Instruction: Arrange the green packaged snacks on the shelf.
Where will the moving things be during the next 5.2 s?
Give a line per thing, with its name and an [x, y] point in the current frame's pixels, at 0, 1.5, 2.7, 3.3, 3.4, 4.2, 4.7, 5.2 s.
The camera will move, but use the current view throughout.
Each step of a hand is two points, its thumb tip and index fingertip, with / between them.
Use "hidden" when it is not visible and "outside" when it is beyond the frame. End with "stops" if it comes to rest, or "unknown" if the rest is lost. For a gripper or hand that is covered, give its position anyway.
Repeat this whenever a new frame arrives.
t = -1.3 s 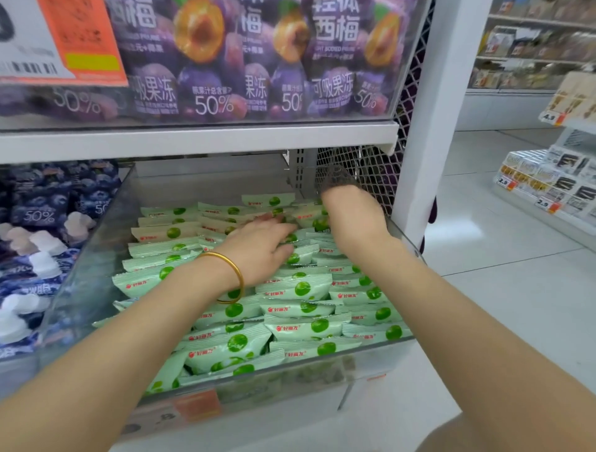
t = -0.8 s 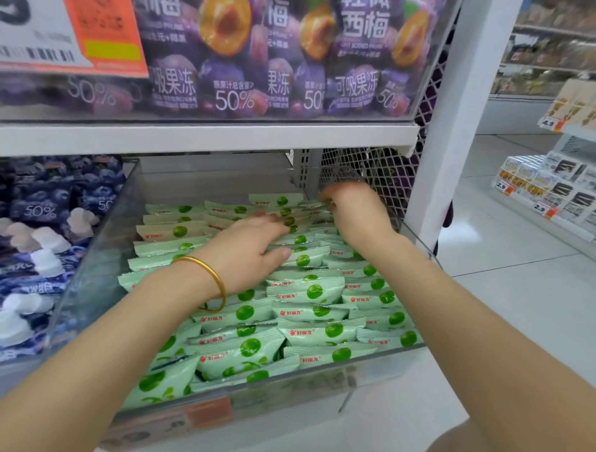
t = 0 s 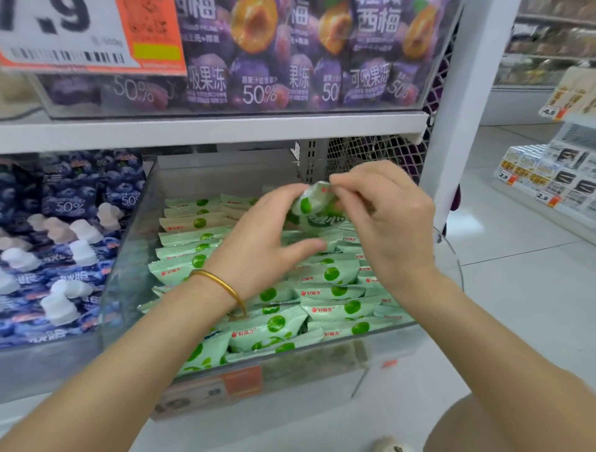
green snack packet: [317, 205] [315, 209] [300, 210] [305, 210] [311, 204] [309, 211] [308, 205] [324, 206]
left hand: [326, 235]/[317, 183] [292, 233]/[283, 179] [281, 228]/[297, 200] [295, 214]/[272, 166] [314, 228]/[284, 168] [300, 253]/[282, 165] [290, 221]/[299, 185] [314, 225]/[325, 188]
right hand: [342, 180]/[336, 174] [340, 184]/[333, 192] [329, 202]/[324, 188] [329, 202]/[333, 194] [330, 200]/[335, 198] [324, 209]/[330, 197] [356, 196]/[344, 189] [339, 213]/[338, 190]

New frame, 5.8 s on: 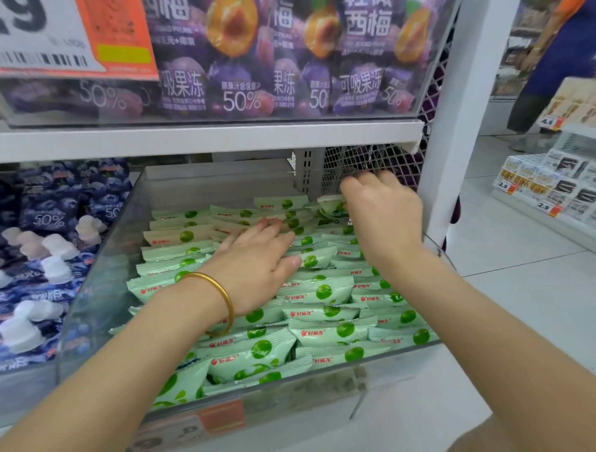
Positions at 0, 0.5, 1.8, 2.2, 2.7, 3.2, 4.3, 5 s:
green snack packet: hidden hidden [279, 216] [231, 233] [229, 228] [234, 222] [223, 216] [265, 233]
left hand: [298, 253]/[297, 223] [296, 258]/[292, 226] [294, 236]/[287, 199] [233, 234]/[241, 218] [230, 291]/[232, 214] [222, 283]/[230, 193] [249, 254]/[242, 216] [254, 285]/[260, 210]
right hand: [370, 213]/[358, 209] [364, 212]/[339, 202] [335, 227]/[286, 193] [266, 228]/[258, 181] [252, 281]/[240, 194] [257, 281]/[252, 184] [257, 255]/[262, 185] [279, 218]/[272, 209]

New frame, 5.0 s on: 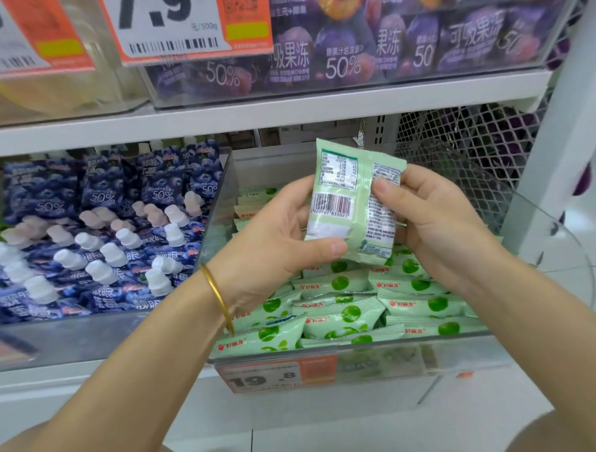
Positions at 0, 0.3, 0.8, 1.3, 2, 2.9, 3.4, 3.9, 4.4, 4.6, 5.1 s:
green snack packet: [356, 202] [356, 199] [358, 191] [361, 194] [367, 192] [416, 166] [409, 183] hidden hidden hidden hidden
clear plastic bin of green snacks: [361, 263] [361, 263] [361, 263] [361, 263] [361, 263] [361, 263] [361, 263] [361, 263] [361, 263] [361, 263] [378, 274]
left hand: [348, 251]/[349, 181] [345, 249]/[348, 179] [344, 237]/[348, 180] [345, 230]/[345, 174] [356, 211]/[362, 175] [378, 226]/[375, 194] [380, 235]/[373, 206] [382, 238]/[370, 205] [359, 261]/[350, 220] [357, 256]/[346, 218] [304, 339]/[284, 333]
right hand: [373, 186]/[359, 180] [375, 185]/[360, 174] [378, 182]/[360, 164] [378, 182]/[364, 172] [391, 205]/[402, 180] [463, 182]/[445, 174] [450, 191]/[427, 173] [384, 197]/[398, 194] [381, 230]/[399, 201] [383, 229]/[400, 202] [393, 339]/[413, 338]

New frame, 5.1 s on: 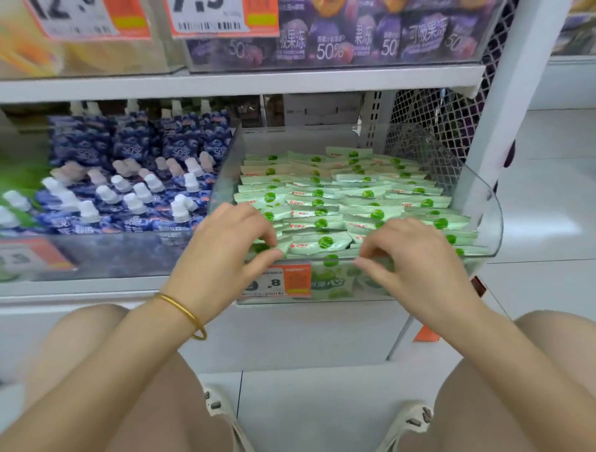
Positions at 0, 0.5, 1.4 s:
clear plastic bin of green snacks: [346, 212] [344, 205] [337, 192]
left hand: [287, 249]/[273, 248] [278, 241]/[270, 247] [274, 219]/[270, 222]
right hand: [354, 261]/[367, 260] [352, 246]/[359, 247] [343, 226]/[350, 224]

